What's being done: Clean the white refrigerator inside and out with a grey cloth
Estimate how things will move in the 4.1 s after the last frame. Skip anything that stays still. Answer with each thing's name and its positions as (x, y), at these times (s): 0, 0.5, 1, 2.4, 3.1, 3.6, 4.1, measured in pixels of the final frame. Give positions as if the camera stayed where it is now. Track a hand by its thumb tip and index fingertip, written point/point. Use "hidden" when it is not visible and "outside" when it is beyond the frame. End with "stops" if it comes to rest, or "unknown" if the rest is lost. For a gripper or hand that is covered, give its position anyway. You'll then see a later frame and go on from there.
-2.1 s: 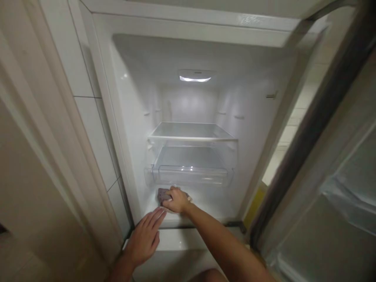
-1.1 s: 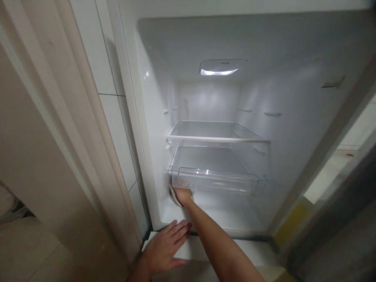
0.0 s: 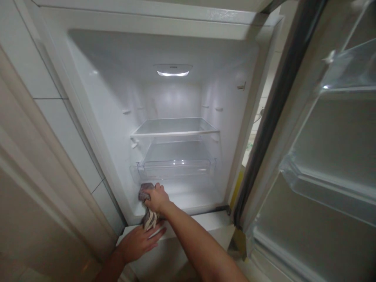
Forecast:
grey cloth: (147, 201) (197, 192) (170, 212) (209, 192) (166, 192) (164, 189) (163, 185)
left hand: (154, 238)/(166, 230) (156, 237)/(164, 225) (150, 226)/(152, 208) (150, 226)/(153, 209) (150, 226)/(154, 208) (150, 226)/(157, 208) (150, 230)/(156, 221)
right hand: (145, 203)/(144, 192) (187, 196)/(190, 191) (158, 231)/(158, 209) (203, 194)/(204, 184) (153, 200)/(155, 194) unknown

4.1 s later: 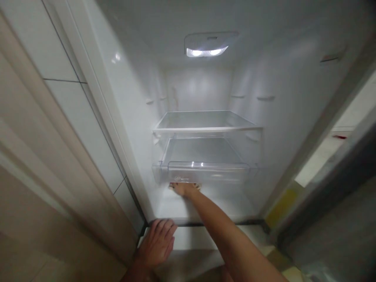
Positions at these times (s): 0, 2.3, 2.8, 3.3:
grey cloth: (183, 185) (226, 193) (203, 191) (181, 190)
right hand: (167, 186)/(170, 180) (221, 186)/(223, 184) unknown

